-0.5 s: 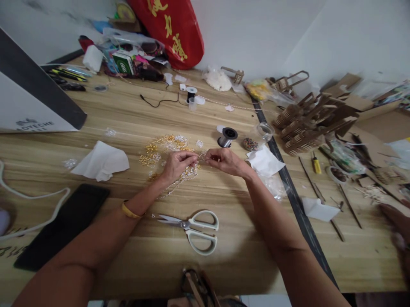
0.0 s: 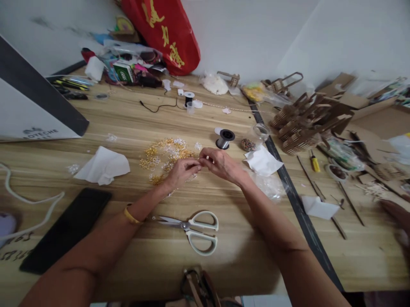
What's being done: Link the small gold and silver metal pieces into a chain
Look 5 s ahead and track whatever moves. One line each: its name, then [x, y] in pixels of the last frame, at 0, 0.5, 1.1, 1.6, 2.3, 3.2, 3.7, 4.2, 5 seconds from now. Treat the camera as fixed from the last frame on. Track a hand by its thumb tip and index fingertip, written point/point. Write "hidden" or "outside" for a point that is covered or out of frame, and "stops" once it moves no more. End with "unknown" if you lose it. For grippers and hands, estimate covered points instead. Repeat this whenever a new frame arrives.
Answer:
left hand: [203, 168]/[204, 171] [200, 163]/[200, 165] [200, 163]/[198, 162] [200, 163]/[197, 161] [198, 162]/[196, 160] [195, 157]/[194, 157] [198, 162]/[193, 150] [197, 161]/[197, 159] [196, 160]/[196, 160]

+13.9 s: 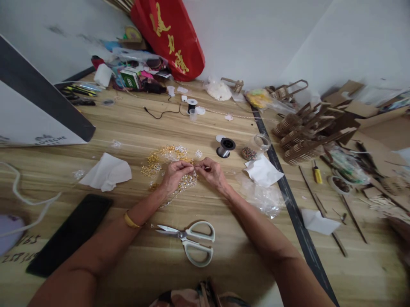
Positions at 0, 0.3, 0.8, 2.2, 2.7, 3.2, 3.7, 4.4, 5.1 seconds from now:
gold and silver beaded chain: [185, 181] [185, 181] [183, 182] [184, 183] [185, 183] [186, 184] [189, 186] [194, 192] [190, 190]
left hand: [195, 169]/[192, 167] [193, 167]/[190, 166] [188, 162]/[185, 162] unknown
right hand: [196, 168]/[196, 171] [197, 167]/[198, 169] [199, 168]/[201, 171] [198, 168]/[202, 175] [200, 167]/[202, 174] [191, 174]/[191, 176] [203, 169]/[203, 174] [204, 195]/[205, 201] [210, 188]/[210, 193]

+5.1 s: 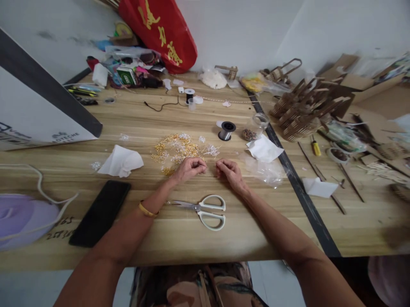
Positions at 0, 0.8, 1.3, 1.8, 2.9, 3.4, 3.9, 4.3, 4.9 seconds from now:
white-handled scissors: [201, 209] [200, 210] [202, 211] [224, 203] [214, 179] [211, 176] stops
left hand: [208, 169]/[206, 169] [201, 161]/[200, 162] [201, 158]/[199, 159] [200, 158]/[199, 158] [203, 160]/[200, 160] [204, 162]/[202, 161] stops
right hand: [217, 163]/[216, 169] [206, 212]/[200, 201] [211, 221]/[200, 208] [228, 216]/[220, 199] [209, 188]/[210, 177] [210, 185]/[210, 173] [212, 189]/[212, 174] [213, 184]/[211, 171] [215, 184]/[211, 172]

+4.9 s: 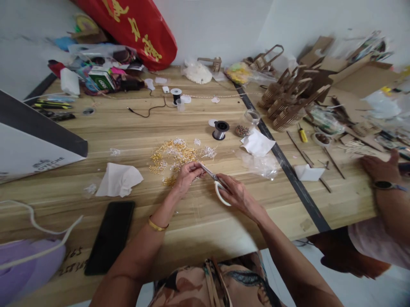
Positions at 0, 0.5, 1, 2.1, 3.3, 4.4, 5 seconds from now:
white-handled scissors: [217, 181] [220, 193] stops
gold and silver beaded chain: [197, 173] [195, 173] [205, 172] stops
right hand: [220, 190]/[214, 178] [225, 200]/[218, 189] [209, 172]/[210, 174] [214, 164]/[213, 167] stops

